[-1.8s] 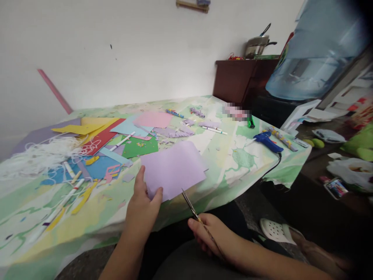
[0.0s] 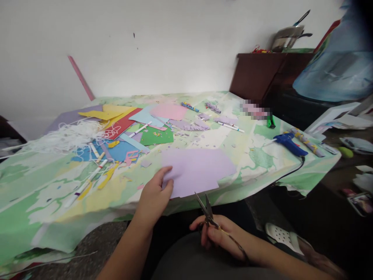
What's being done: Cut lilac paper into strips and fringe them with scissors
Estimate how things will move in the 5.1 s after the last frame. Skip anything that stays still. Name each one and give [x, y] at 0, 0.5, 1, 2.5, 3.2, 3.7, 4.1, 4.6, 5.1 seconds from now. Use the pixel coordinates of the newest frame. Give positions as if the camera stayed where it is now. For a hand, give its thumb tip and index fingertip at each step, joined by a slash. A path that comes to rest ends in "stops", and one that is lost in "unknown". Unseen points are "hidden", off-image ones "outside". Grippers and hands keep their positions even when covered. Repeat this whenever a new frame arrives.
large lilac paper sheet: [197, 171] [198, 169] [203, 159] [210, 160] [211, 160] [204, 156] [207, 157] [208, 159] [210, 162]
left hand: [172, 180]/[171, 168] [174, 178]/[171, 166] [183, 172]/[178, 162] [190, 183]/[185, 173] [190, 183]/[185, 174] [183, 176]/[177, 166] [187, 179]/[181, 169] [190, 182]/[185, 172] [191, 186]/[186, 176]
right hand: [208, 230]/[194, 231] [205, 220]/[197, 226] [209, 221]/[208, 232] [210, 228]/[213, 234] [208, 228]/[210, 233] [209, 230]/[210, 235] [217, 227]/[215, 238] [219, 227]/[215, 239] [219, 224]/[216, 238]

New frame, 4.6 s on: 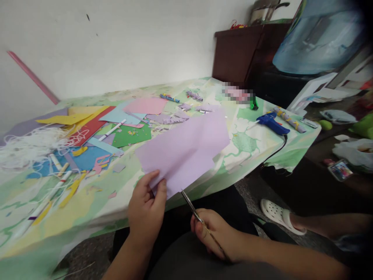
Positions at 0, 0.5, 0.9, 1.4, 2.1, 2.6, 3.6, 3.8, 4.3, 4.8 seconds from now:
gold-handled scissors: [197, 216] [197, 215] [196, 216] [196, 218] [234, 206] [219, 209] [211, 209] [209, 207] [207, 208] [208, 205]
large lilac paper sheet: [184, 153] [187, 156] [188, 157] [188, 157] [191, 157] [194, 164] [189, 166] [188, 166] [189, 167] [191, 167]
left hand: [164, 182]/[158, 172] [167, 186]/[161, 176] [166, 189]/[160, 179] [167, 189]/[160, 180] [156, 141]/[153, 123] [189, 178]/[194, 184] unknown
right hand: [198, 228]/[198, 239] [197, 224]/[199, 237] [196, 230]/[198, 238] [195, 236]/[198, 239] [241, 221]/[223, 219] [216, 207]/[218, 234] [208, 193]/[225, 236] [207, 196]/[224, 235] [203, 197]/[220, 236] [203, 196]/[213, 231]

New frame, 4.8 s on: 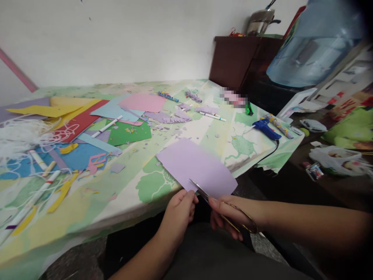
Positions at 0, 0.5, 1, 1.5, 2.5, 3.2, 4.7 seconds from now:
right hand: [210, 196]/[219, 230] [210, 201]/[216, 230] [211, 200]/[218, 234] [209, 198]/[214, 232] [207, 202]/[210, 233] [208, 210]/[214, 230] [206, 189]/[222, 225]

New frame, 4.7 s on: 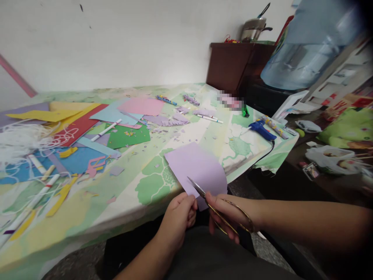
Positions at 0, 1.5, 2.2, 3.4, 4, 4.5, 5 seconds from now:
gold-handled scissors: [212, 204] [206, 200] [203, 197] [199, 187] [197, 182] [203, 151] [208, 113]
large lilac paper sheet: [197, 170] [195, 168] [195, 167] [201, 163] [201, 161] [206, 173] [215, 143]
narrow lilac paper strip: hidden hidden hidden hidden [184, 178] [150, 137] [145, 132]
left hand: [195, 195]/[195, 208] [195, 196]/[194, 208] [193, 196]/[192, 207] [195, 199]/[195, 209] [193, 193]/[193, 203] [154, 153]/[148, 169] [144, 148]/[143, 156]
right hand: [204, 189]/[220, 224] [194, 195]/[205, 223] [197, 186]/[208, 216] [193, 174]/[197, 201] [194, 166]/[201, 193] [199, 162]/[208, 152] [202, 118]/[208, 116]

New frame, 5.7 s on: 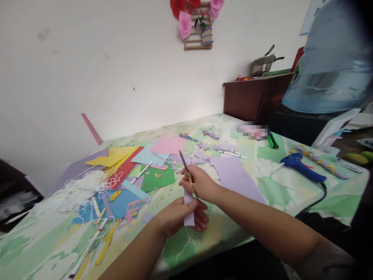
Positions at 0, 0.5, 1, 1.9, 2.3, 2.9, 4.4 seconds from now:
gold-handled scissors: [189, 175] [198, 162] [185, 175] [191, 183] stops
narrow lilac paper strip: [189, 208] [184, 186] [172, 191] stops
left hand: [195, 199]/[203, 209] [189, 183]/[188, 187] [177, 182]/[178, 182] stops
right hand: [183, 183]/[185, 178] [191, 167]/[188, 170] [185, 185]/[194, 187] [187, 193]/[197, 190] [187, 193]/[198, 188] [187, 193]/[196, 188] [187, 197]/[195, 189]

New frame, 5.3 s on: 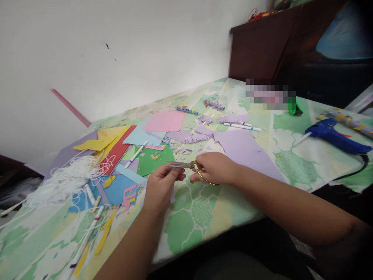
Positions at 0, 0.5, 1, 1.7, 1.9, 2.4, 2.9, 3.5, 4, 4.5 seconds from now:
narrow lilac paper strip: [174, 182] [174, 177] [176, 175] [174, 176] [177, 176] [177, 175] [176, 173] [176, 174] [175, 175] [174, 183]

